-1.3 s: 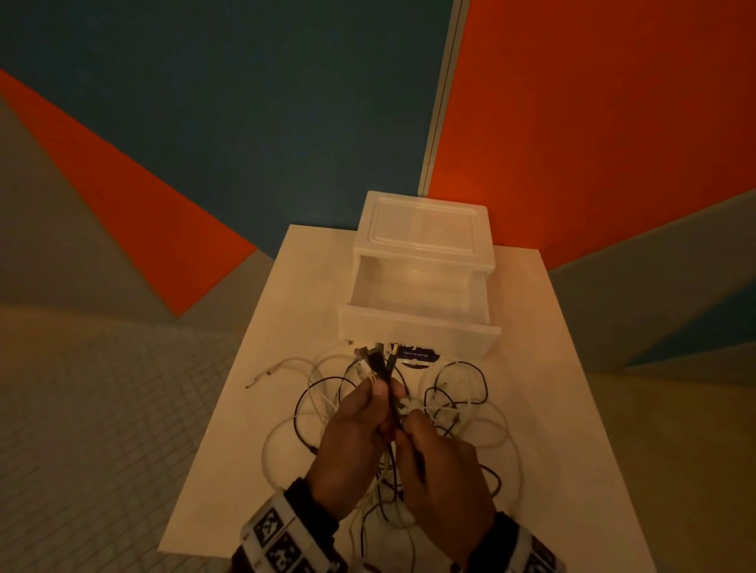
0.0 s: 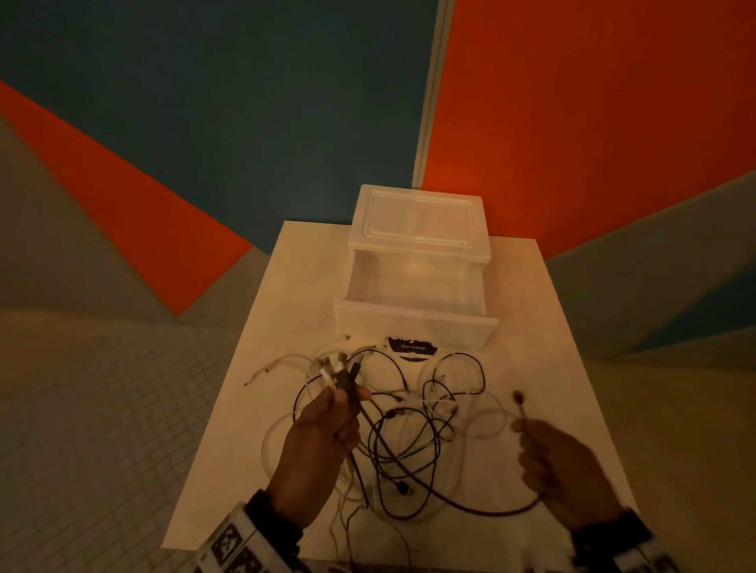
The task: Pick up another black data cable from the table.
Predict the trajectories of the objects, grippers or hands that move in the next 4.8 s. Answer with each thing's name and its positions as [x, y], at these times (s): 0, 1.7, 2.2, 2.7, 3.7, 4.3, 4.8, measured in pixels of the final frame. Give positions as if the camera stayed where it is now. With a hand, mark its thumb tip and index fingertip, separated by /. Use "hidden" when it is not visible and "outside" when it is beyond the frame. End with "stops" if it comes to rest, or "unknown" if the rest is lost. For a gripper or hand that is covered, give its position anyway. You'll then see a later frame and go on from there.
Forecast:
bundle of black and white data cables: [341, 392] [357, 393] [311, 400] [332, 424] [321, 386] [364, 378] [350, 373]
black data cable: [435, 494] [405, 538] [355, 509] [375, 534] hidden hidden hidden
white data cable: [490, 412] [490, 412] [490, 412] [490, 412] [515, 428] [385, 375] [384, 425]
left hand: [344, 392]/[367, 393] [359, 396]/[369, 419] [322, 399]/[326, 420] [334, 427]/[343, 447] [329, 392]/[334, 407] [369, 381]/[380, 389] [358, 378]/[377, 391]

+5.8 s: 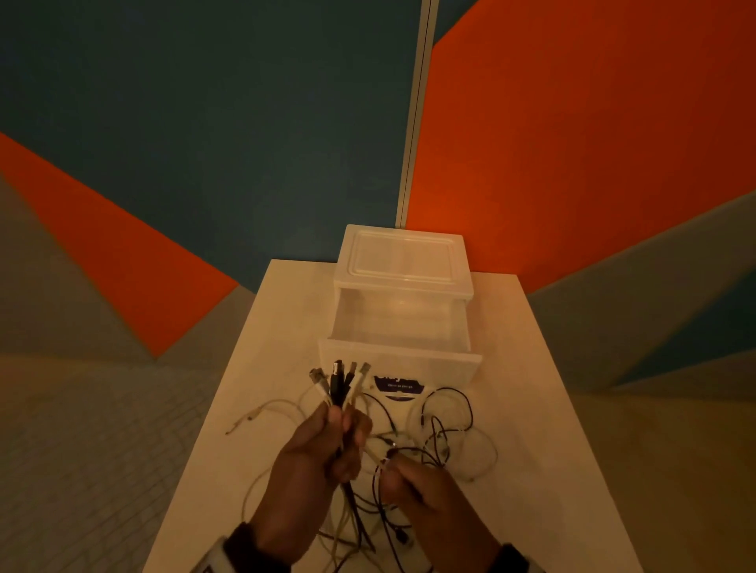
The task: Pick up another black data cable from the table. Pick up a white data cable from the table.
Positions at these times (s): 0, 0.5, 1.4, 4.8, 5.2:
bundle of black and white data cables: [339, 403] [276, 378] [338, 389] hidden hidden
white data cable: [372, 455] [353, 451] [359, 382] hidden hidden
left hand: [341, 412]/[348, 426] [281, 391]/[293, 413] [347, 393]/[365, 391] unknown
right hand: [382, 469]/[385, 497] [429, 502]/[417, 512] [385, 355]/[361, 359] unknown

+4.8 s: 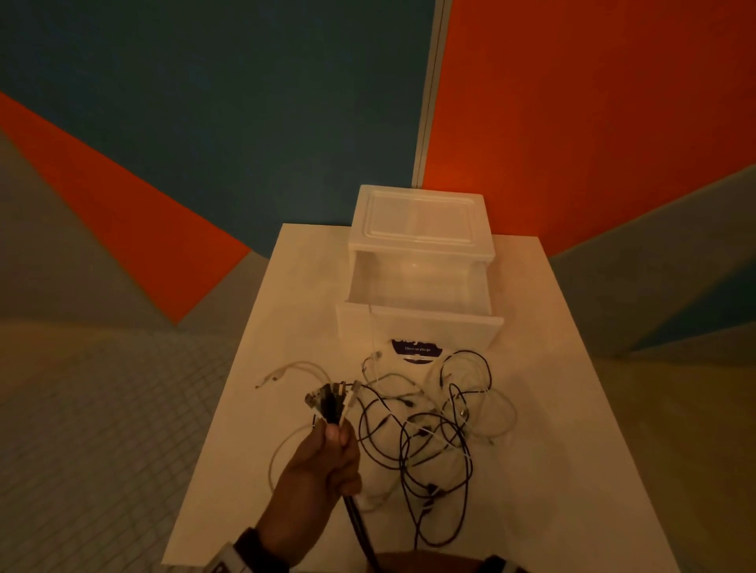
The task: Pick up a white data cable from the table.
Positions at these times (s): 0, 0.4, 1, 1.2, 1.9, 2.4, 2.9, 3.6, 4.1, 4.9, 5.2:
bundle of black and white data cables: hidden hidden [259, 428] [259, 427] [291, 396] [335, 387] [358, 378] [338, 374] [253, 353] [233, 342] [280, 357]
black USB data cable: [435, 484] [435, 484] [435, 484] [435, 484] [465, 410] [421, 422] [426, 350] [367, 416] [364, 447] [346, 400] [379, 339]

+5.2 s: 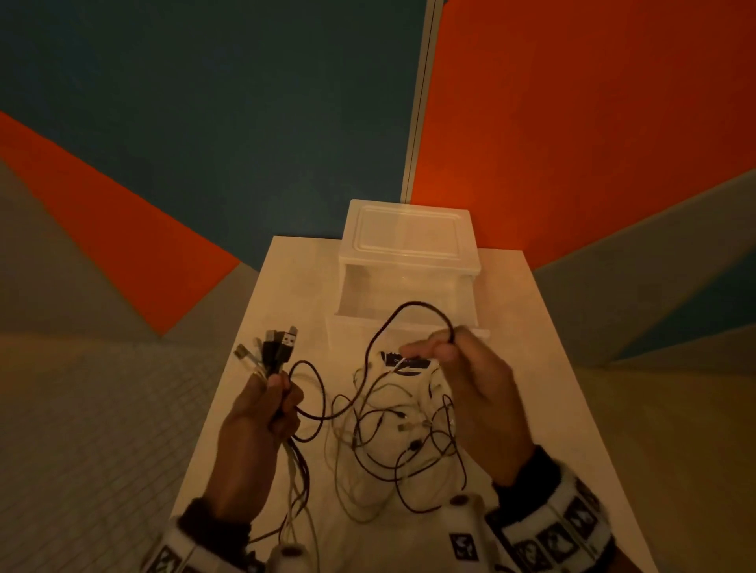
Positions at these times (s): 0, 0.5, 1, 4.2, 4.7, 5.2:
bundle of black and white data cables: [272, 372] [318, 382] [221, 360] hidden [320, 430] [326, 424]
black USB data cable: [369, 354] [374, 380] [318, 410] hidden hidden hidden
black USB data cable: [402, 473] [402, 473] [402, 473] [402, 473] [402, 473] [402, 443]
left hand: [277, 379]/[287, 388] [324, 391]/[340, 394] [231, 368]/[239, 373] unknown
right hand: [443, 342]/[418, 356] [343, 432]/[342, 453] [441, 456]/[441, 490] unknown

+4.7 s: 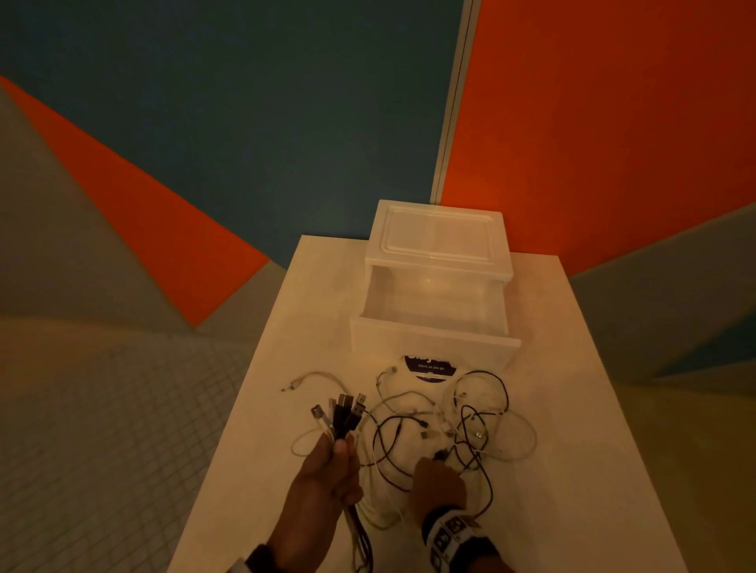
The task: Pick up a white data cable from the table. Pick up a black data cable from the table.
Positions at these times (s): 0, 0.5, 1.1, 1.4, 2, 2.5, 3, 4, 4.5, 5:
bundle of black and white data cables: [340, 435] [346, 429] [388, 420] [405, 421] [371, 399] [377, 404] [294, 369] [304, 365] hidden hidden
black USB data cable: [413, 467] [425, 456] [437, 446] [434, 437] [423, 472] [420, 465] [400, 449] [418, 445] hidden hidden
left hand: [343, 441]/[355, 442] [350, 436]/[363, 438] [395, 427]/[406, 432] [412, 427]/[420, 421] [376, 401]/[385, 425] [385, 403]/[397, 431] [294, 372]/[307, 393] [303, 365]/[319, 386] unknown
right hand: [419, 473]/[419, 469] [423, 463]/[421, 461] [428, 457]/[424, 477] [421, 447]/[417, 466] [429, 473]/[434, 492] [422, 415]/[423, 426] [455, 448]/[454, 448] [458, 444]/[445, 456] unknown

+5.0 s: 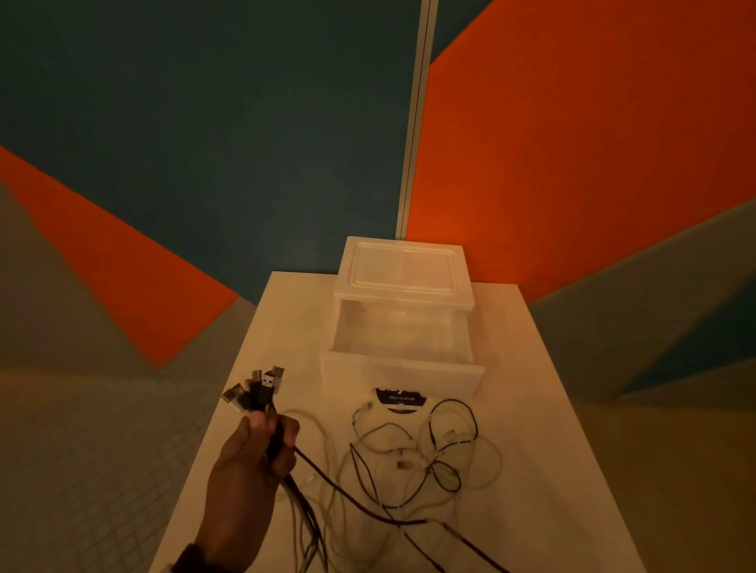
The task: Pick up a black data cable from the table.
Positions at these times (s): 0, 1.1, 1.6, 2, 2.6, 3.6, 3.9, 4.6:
bundle of black and white data cables: hidden hidden [288, 473] [299, 464] [354, 484] [345, 450] [343, 454] [261, 416]
white USB data cable: hidden [450, 525] [450, 525] [433, 505] [410, 480] [360, 447] [375, 455] [379, 537]

